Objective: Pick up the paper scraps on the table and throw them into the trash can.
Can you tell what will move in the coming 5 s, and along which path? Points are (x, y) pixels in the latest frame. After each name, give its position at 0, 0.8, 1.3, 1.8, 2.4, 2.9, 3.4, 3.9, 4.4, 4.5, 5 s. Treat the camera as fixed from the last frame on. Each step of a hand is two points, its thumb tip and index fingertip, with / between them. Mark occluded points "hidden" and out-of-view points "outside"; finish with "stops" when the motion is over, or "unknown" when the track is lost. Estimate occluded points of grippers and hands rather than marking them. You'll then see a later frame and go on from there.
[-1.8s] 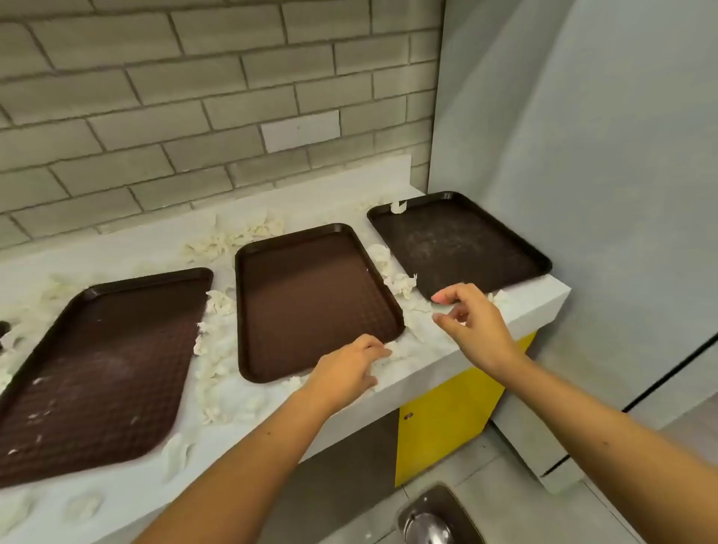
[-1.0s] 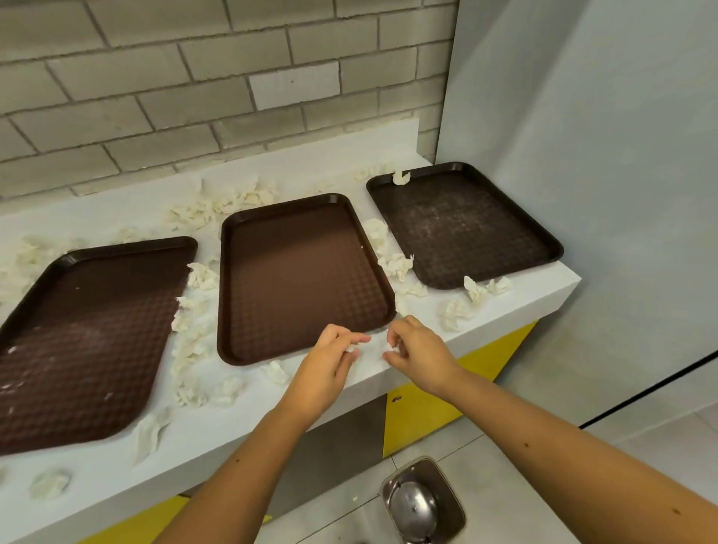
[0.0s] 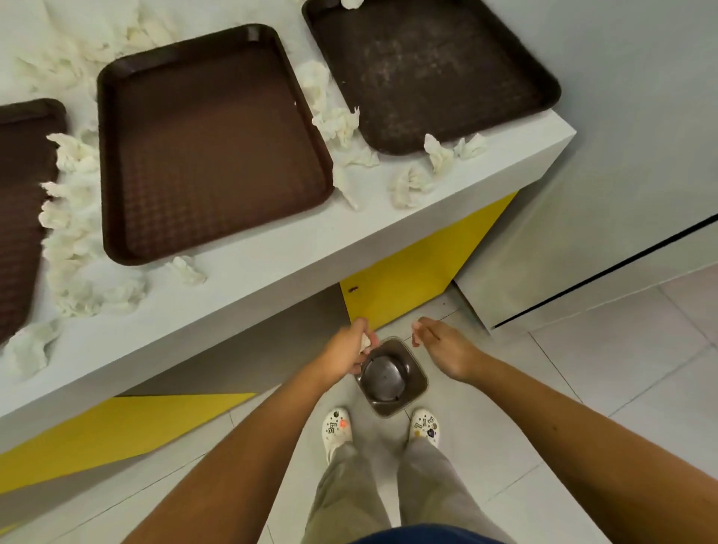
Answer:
small white paper wad: (392, 316) (388, 387) (388, 387) (388, 387) (388, 387) (388, 387) (388, 387) (388, 387) hidden hidden hidden
crumpled white paper scrap: (408, 186) (408, 186) (408, 186) (408, 186) (404, 193) (375, 176) (372, 263) (369, 331) (378, 360) (387, 366) hidden
pointed white paper scrap: (438, 154) (438, 154) (438, 154) (438, 154) (434, 158) (429, 186) (441, 239) hidden hidden hidden hidden
left hand: (364, 321)/(376, 346) (376, 350)/(374, 347) (372, 275)/(380, 274) (389, 196)/(391, 156) (409, 194)/(407, 176) (386, 169)/(383, 171) (384, 220)/(398, 246) (369, 313)/(385, 330) (382, 345)/(380, 346) (385, 347)/(381, 351) (388, 319)/(391, 313)
right hand: (415, 322)/(413, 344) (433, 336)/(433, 316) (429, 275)/(422, 259) (424, 187)/(423, 166) (431, 175)/(429, 141) (428, 175)/(439, 180) (439, 196)/(437, 231) (409, 314)/(404, 332) (418, 326)/(414, 327) (423, 320)/(418, 325) (433, 296)/(425, 297)

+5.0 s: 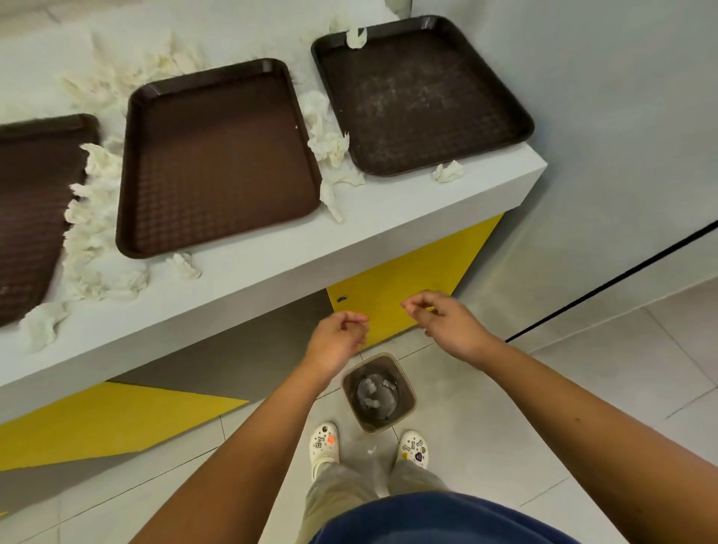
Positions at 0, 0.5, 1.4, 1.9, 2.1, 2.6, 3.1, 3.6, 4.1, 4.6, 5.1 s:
small crumpled paper scrap: (448, 172) (448, 172) (432, 190) (406, 181) (407, 213) (408, 286) (409, 350) (391, 376) hidden hidden hidden
twisted white paper strips: (330, 199) (330, 199) (328, 161) (327, 135) (332, 175) (344, 264) (355, 341) (355, 360) (378, 383) hidden hidden
left hand: (365, 326)/(368, 321) (341, 239)/(346, 231) (355, 199)/(348, 190) (325, 123)/(341, 140) (319, 123)/(315, 157) (365, 214)/(373, 235) (353, 318)/(369, 328) (368, 367)/(366, 352) (376, 368)/(364, 361) (364, 330)/(363, 317) (319, 237)/(327, 223)
right hand: (406, 306)/(401, 308) (436, 196)/(436, 168) (418, 187)/(426, 177) (399, 179)/(399, 172) (401, 163)/(385, 172) (403, 257)/(396, 258) (397, 353)/(399, 344) (400, 363)/(396, 351) (429, 346)/(422, 342) (415, 316)/(405, 314) (404, 207)/(392, 201)

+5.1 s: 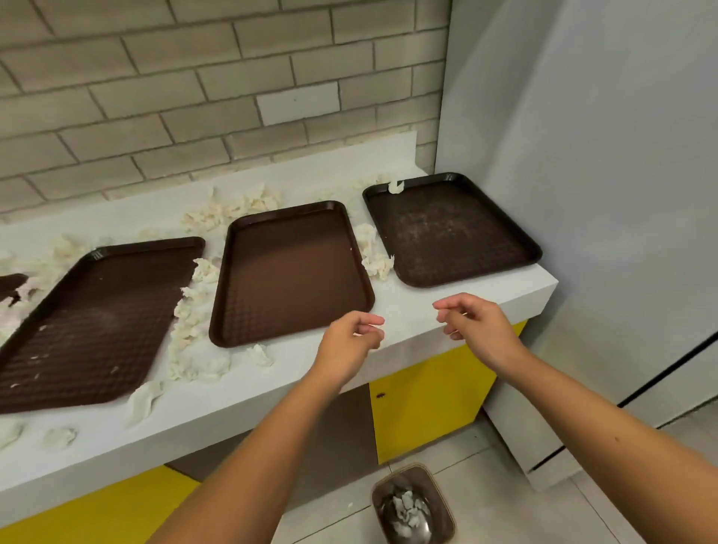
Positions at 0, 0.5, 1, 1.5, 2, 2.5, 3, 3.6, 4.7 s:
curled white paper scrap: (396, 186) (396, 186) (396, 186) (396, 186) (394, 187) (402, 190) (402, 190) (400, 162) hidden
bunch of white paper scraps: (369, 182) (369, 182) (369, 182) (369, 182) (369, 182) (369, 182) (373, 175) (369, 163) (476, 232)
left hand: (377, 334)/(383, 323) (400, 255)/(402, 247) (416, 218)/(416, 212) (373, 182)/(372, 179) (361, 183)/(360, 182) (358, 179)/(351, 172) (380, 178)/(367, 177) (369, 166)/(362, 162) (456, 219)/(469, 244)
right hand: (444, 312)/(435, 308) (467, 239)/(462, 235) (447, 191)/(441, 189) (407, 165)/(403, 161) (381, 180)/(380, 175) (388, 152)/(391, 162) (388, 164)/(387, 167) (394, 161)/(400, 167) (488, 223)/(496, 254)

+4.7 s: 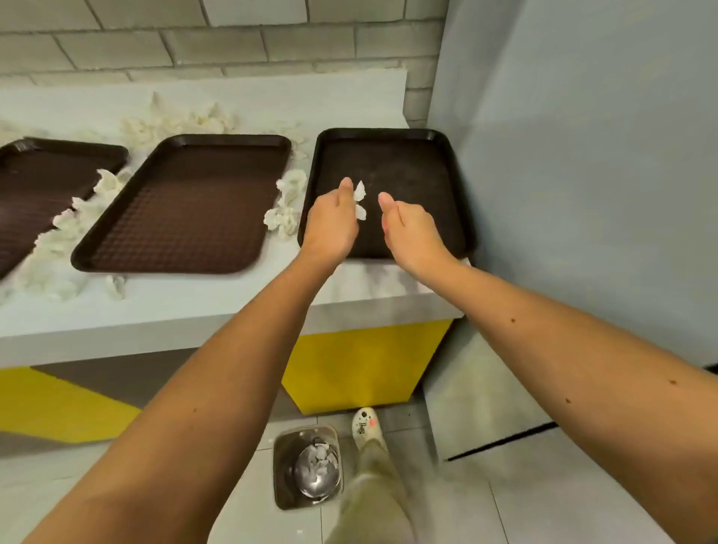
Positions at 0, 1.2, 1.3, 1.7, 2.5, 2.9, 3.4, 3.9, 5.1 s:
bunch of white paper scraps: (359, 200) (239, 434) (249, 441) (273, 453) hidden hidden hidden hidden hidden
large white tissue piece: (293, 186) (293, 186) (293, 186) (293, 186) (293, 186) (293, 186) (293, 186) (292, 188) (305, 166)
large crumpled tissue wad: (282, 219) (282, 219) (282, 219) (282, 219) (282, 219) (282, 219) (282, 219) (282, 219) (282, 190)
left hand: (347, 178)/(352, 213) (239, 420)/(242, 426) (246, 430)/(248, 434) (269, 436)/(270, 447) (220, 368)/(231, 372) (204, 252)/(216, 251) (253, 174)/(261, 172) (271, 183)/(271, 179) (279, 193)/(281, 191)
right hand: (387, 192)/(386, 233) (289, 439)/(293, 434) (292, 436)/(296, 433) (310, 443)/(316, 429) (281, 373)/(264, 369) (289, 232)/(278, 225) (286, 163)/(297, 152) (290, 186)/(291, 179) (299, 129)/(299, 157)

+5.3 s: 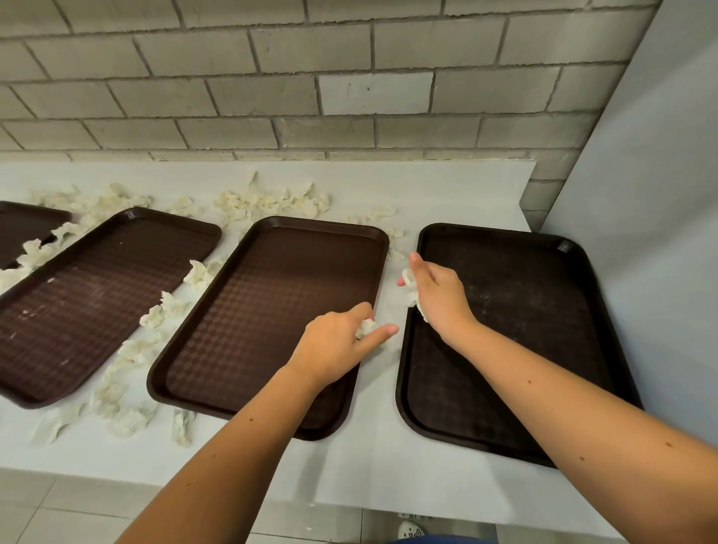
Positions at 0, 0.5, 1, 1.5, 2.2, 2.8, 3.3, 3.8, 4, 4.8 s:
large white tissue piece: (412, 288) (380, 383) (336, 519) hidden hidden hidden hidden hidden hidden hidden
large crumpled tissue wad: (367, 329) (336, 421) (302, 521) outside outside hidden hidden hidden hidden hidden
crumpled white paper scrap: (131, 422) (131, 422) (131, 422) (131, 422) (131, 422) (131, 422) (131, 422) (131, 422) (131, 422) (85, 427)
left hand: (390, 321)/(363, 328) (325, 310)/(328, 365) (286, 472)/(295, 498) outside outside outside outside (89, 495)/(103, 479) (98, 455)/(112, 419) (104, 417)/(85, 443)
right hand: (412, 252)/(409, 290) (389, 288)/(393, 314) (342, 477)/(333, 454) outside outside outside outside (150, 469)/(160, 422) (154, 448)/(160, 409) (162, 422)/(164, 438)

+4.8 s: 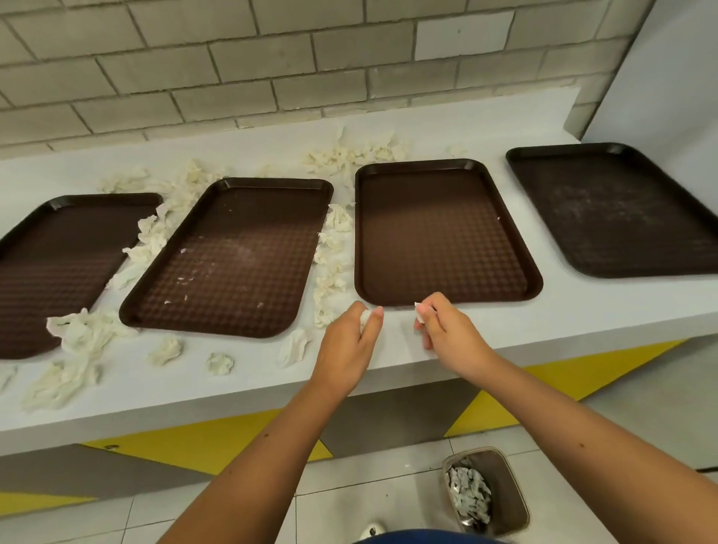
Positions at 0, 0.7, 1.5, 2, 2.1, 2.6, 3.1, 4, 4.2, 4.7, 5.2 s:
small folded paper scrap: (420, 311) (524, 383) hidden hidden hidden hidden hidden hidden hidden hidden hidden
crumpled white paper scrap: (365, 319) (444, 382) (521, 444) (545, 472) hidden hidden hidden hidden hidden hidden hidden
long white tissue scrap: (295, 347) (295, 347) (295, 347) (295, 347) (295, 347) (295, 347) (295, 347) (291, 333) (284, 329) hidden hidden
left hand: (379, 307)/(373, 328) (444, 345)/(447, 362) (538, 451)/(530, 438) (545, 463)/(532, 448) (542, 454)/(535, 440) (465, 410)/(463, 396) (317, 358)/(301, 325) (296, 328)/(297, 324) (289, 327)/(293, 321) (290, 323)/(289, 344) (368, 321)/(363, 360)
right hand: (420, 304)/(420, 320) (525, 362)/(525, 383) (585, 448)/(578, 454) (610, 437)/(602, 443) (601, 429)/(588, 432) (530, 381)/(517, 383) (383, 335)/(370, 314) (332, 330)/(340, 332) (319, 334)/(330, 336) (319, 345)/(325, 326) (443, 317)/(457, 354)

